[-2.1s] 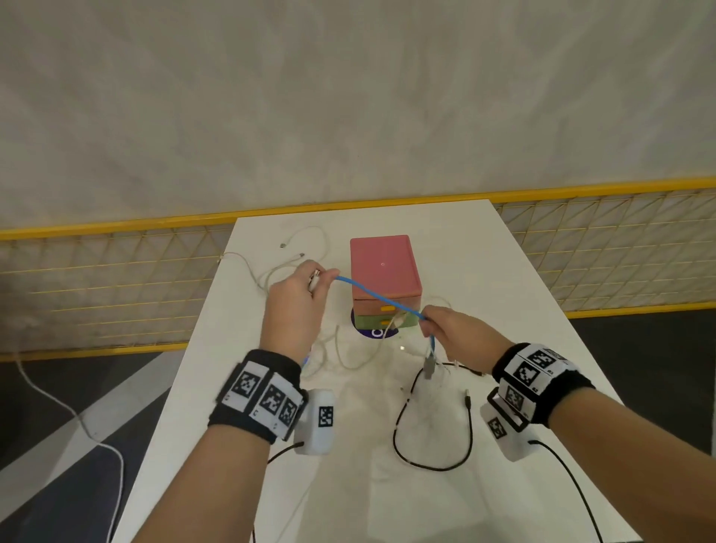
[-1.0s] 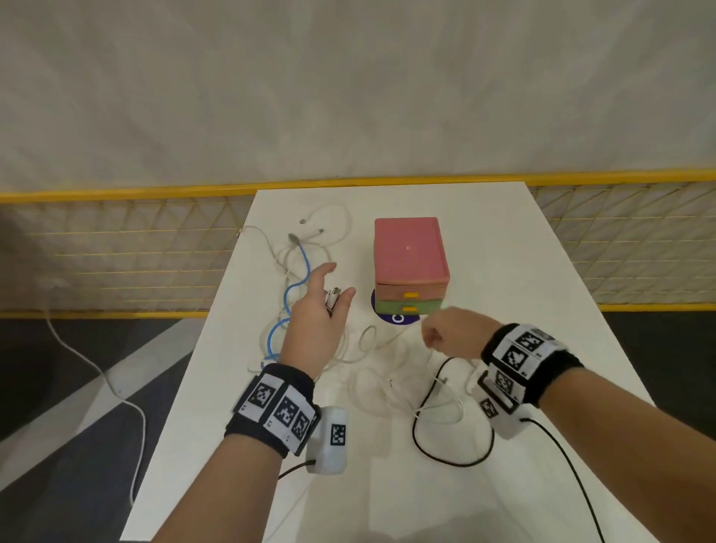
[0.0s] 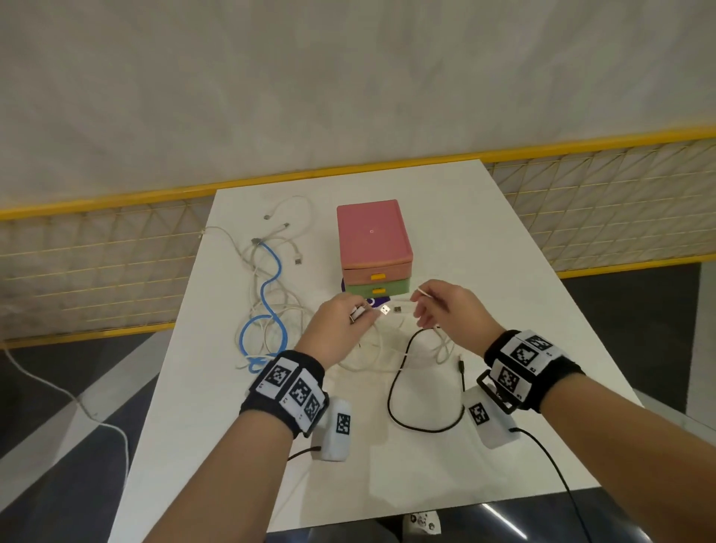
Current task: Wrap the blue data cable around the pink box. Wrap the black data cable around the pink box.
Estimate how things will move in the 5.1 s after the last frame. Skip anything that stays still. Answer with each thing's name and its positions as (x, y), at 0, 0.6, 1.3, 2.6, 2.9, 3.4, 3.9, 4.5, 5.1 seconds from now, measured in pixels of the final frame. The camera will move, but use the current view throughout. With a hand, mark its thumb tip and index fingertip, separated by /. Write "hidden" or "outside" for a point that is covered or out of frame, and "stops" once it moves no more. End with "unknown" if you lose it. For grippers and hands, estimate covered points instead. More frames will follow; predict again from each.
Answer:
bunch of white data cables: (352, 319) (336, 300) (328, 280) (325, 264) (340, 264) (310, 278) (342, 271) (305, 291) (315, 307)
blue data cable: (266, 313) (264, 300) (275, 284) (264, 284) (260, 294) (260, 294) (260, 294) (252, 298) (264, 313)
left hand: (378, 308)/(370, 315) (358, 279)/(360, 277) (341, 240)/(345, 252) (342, 234)/(339, 246) (367, 249)/(364, 233) (303, 228)/(307, 232) (357, 256)/(358, 264) (327, 251)/(328, 251) (363, 272)/(353, 283)
right hand: (427, 298)/(415, 301) (374, 287)/(363, 290) (356, 274)/(350, 292) (394, 255)/(392, 275) (393, 260)/(393, 278) (415, 276)/(410, 291) (406, 264)/(400, 275) (356, 145)/(326, 126) (419, 347)/(409, 343)

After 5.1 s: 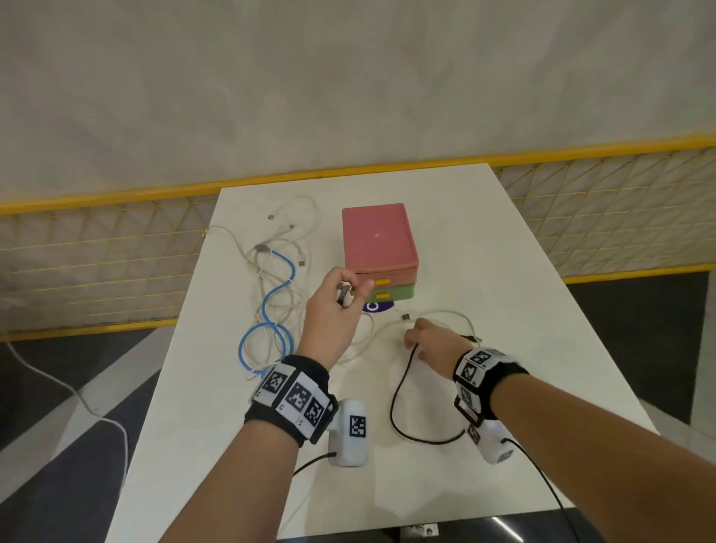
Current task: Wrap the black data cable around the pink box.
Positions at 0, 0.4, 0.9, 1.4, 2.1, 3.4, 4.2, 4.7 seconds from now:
bunch of white data cables: (319, 313) (320, 316) (341, 296) (333, 301) (360, 283) (378, 270) (376, 276) (390, 248)
blue data cable: (266, 319) (270, 321) (278, 307) (306, 344) (337, 326) (354, 323) (378, 348) (390, 345)
black data cable: (416, 405) (424, 420) (452, 389) (408, 309) (410, 267) (440, 231) (418, 245) (453, 228)
left hand: (368, 279)/(358, 290) (364, 285)/(358, 296) (369, 256)/(369, 241) (345, 262)/(350, 231) (381, 207)/(394, 213) (374, 218)/(394, 204) (360, 196)/(356, 198) (349, 189)/(351, 189)
right hand: (423, 354)/(412, 350) (394, 352)/(396, 352) (408, 349)/(397, 332) (464, 251)/(444, 228) (357, 266)/(383, 286) (361, 250)/(363, 264) (372, 254)/(390, 286) (411, 245)/(422, 267)

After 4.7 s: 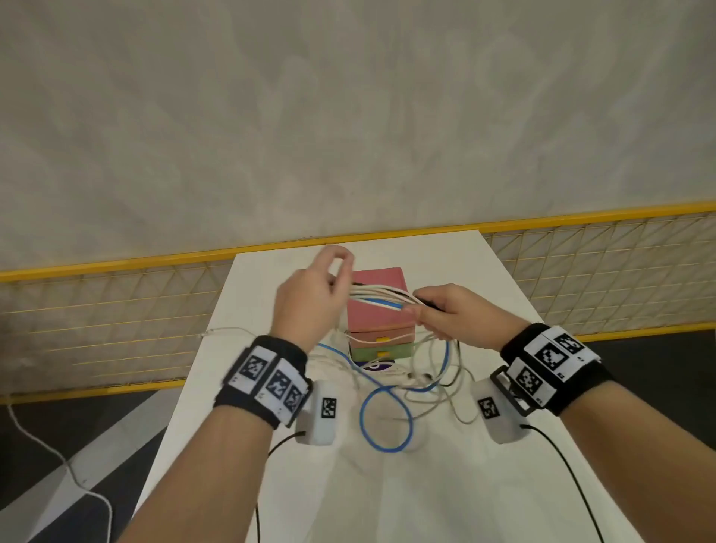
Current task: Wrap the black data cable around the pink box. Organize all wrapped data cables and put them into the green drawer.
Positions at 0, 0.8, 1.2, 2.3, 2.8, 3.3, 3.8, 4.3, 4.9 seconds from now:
bunch of white data cables: (386, 308) (388, 343) (398, 296) (397, 298) (393, 346) (389, 278) (374, 243) (399, 257) (346, 239)
blue data cable: (387, 397) (432, 380) (434, 371) (416, 338) (410, 377) (400, 284) (386, 265) (413, 267) (357, 241)
black data cable: (408, 297) (382, 308) (381, 279) (399, 282) (375, 271) (351, 260) (321, 205) (370, 214) (279, 182)
left hand: (350, 259)/(352, 258) (407, 311)/(400, 268) (374, 280)/(371, 295) (375, 283)/(371, 308) (394, 284)/(394, 266) (356, 249)/(338, 292) (320, 204)/(308, 248) (372, 216)/(357, 260) (268, 179)/(281, 229)
right hand: (404, 305)/(414, 324) (380, 318)/(383, 313) (413, 287)/(435, 310) (395, 313)/(386, 292) (385, 311)/(393, 317) (417, 300)/(417, 302) (436, 307)/(435, 316) (393, 271)/(396, 228) (410, 338)/(410, 356)

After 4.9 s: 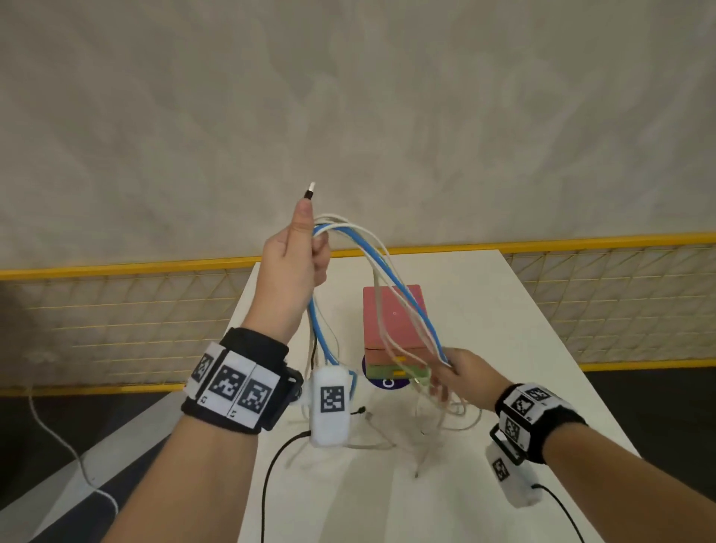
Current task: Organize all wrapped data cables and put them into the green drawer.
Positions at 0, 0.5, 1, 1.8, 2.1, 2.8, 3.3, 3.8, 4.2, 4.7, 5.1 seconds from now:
bunch of white data cables: (369, 257) (362, 243) (434, 346) (429, 334) (431, 345) (436, 381) (439, 374) (439, 378) (450, 389) (451, 396) (440, 369)
blue data cable: (380, 260) (385, 242) (427, 351) (441, 387) (444, 410) (446, 434) (446, 439) (444, 443) stops
black data cable: (309, 202) (291, 190) (411, 270) (414, 301) (418, 316) (420, 343) (429, 339) (432, 342) (446, 389) (465, 414) (485, 410)
left hand: (299, 198)/(308, 247) (288, 191)/(309, 245) (416, 271)/(427, 298) (390, 322)/(385, 337) (417, 323)/(417, 333) (429, 348)/(421, 347) (446, 345)/(438, 310) (406, 273)/(434, 281) (442, 297)/(447, 297) (457, 318)/(449, 326) (414, 288)/(414, 290)
right hand: (428, 360)/(427, 378) (496, 353)/(492, 334) (414, 321)/(398, 240) (455, 338)/(447, 257) (439, 309)/(428, 306) (428, 346)/(420, 332) (428, 348)/(431, 356) (410, 352)/(412, 371) (415, 351)/(414, 351) (415, 346)/(415, 332) (419, 345)/(423, 355)

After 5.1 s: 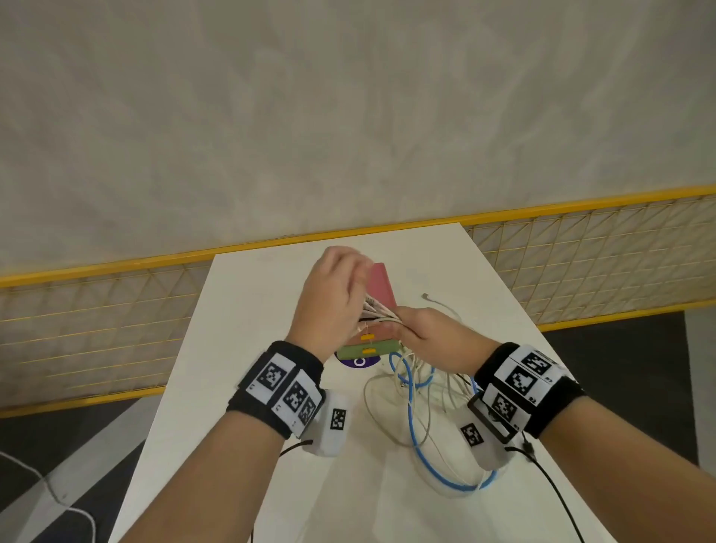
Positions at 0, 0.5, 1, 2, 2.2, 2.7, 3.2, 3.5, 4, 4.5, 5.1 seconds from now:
bunch of white data cables: (403, 341) (416, 346) (417, 306) (356, 319) (368, 328) (383, 317) (371, 311) (365, 305) (341, 301) (327, 287) (358, 320)
blue data cable: (414, 414) (413, 401) (428, 311) (373, 324) (376, 331) (388, 300) (376, 300) (360, 292) (341, 301) (327, 287) (359, 312)
black data cable: (447, 375) (455, 356) (434, 328) (298, 267) (336, 272) (351, 304) (366, 300) (368, 305) (336, 290) (330, 270) (345, 329)
left hand: (371, 263)/(373, 266) (422, 338)/(402, 320) (348, 250)/(359, 277) (326, 240)/(328, 267) (369, 273)/(358, 290) (377, 307)/(371, 314) (402, 286)/(387, 332) (379, 282)/(380, 314) (334, 253)/(343, 280) (352, 247)/(337, 282) (383, 329)/(367, 325)
right hand: (381, 320)/(386, 330) (394, 318)/(408, 334) (422, 305)/(424, 328) (391, 331)/(393, 348) (394, 316)/(393, 301) (406, 315)/(403, 318) (383, 315)/(381, 325) (372, 332)/(370, 325) (395, 360)/(382, 335) (383, 333)/(381, 337) (371, 325)/(355, 287)

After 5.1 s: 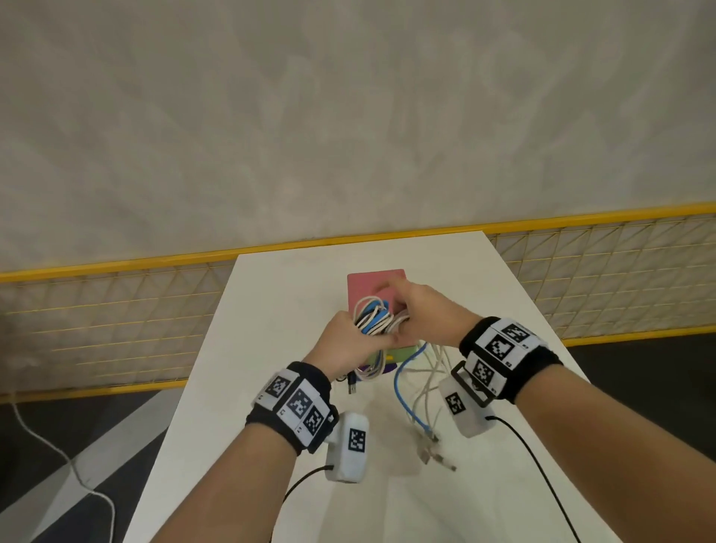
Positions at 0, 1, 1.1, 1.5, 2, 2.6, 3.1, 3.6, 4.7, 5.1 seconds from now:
bunch of white data cables: (377, 327) (367, 314) (360, 312) (345, 303) (347, 313) (378, 328) (382, 325) (377, 314) (345, 292) (343, 298)
blue data cable: (378, 319) (356, 300) (347, 301) (328, 283) (340, 296) (375, 323) (374, 313) (370, 302) (333, 281) (330, 289)
black data cable: (364, 336) (369, 325) (365, 335) (340, 320) (339, 354) (357, 361) (370, 365) hidden hidden hidden
left hand: (403, 337)/(386, 333) (381, 290)/(384, 302) (364, 282)/(369, 293) (357, 265)/(350, 267) (377, 303)/(368, 312) (408, 341)/(390, 341) (402, 321)/(401, 317) (404, 298)/(378, 292) (369, 277)/(353, 273) (364, 285)/(342, 277)
right hand: (390, 332)/(375, 293) (382, 332)/(375, 314) (386, 341)/(391, 301) (380, 388)/(410, 291) (377, 354)/(385, 353) (395, 340)/(379, 298) (407, 319)/(389, 280) (395, 305)/(383, 296) (376, 347)/(372, 353) (404, 332)/(407, 311)

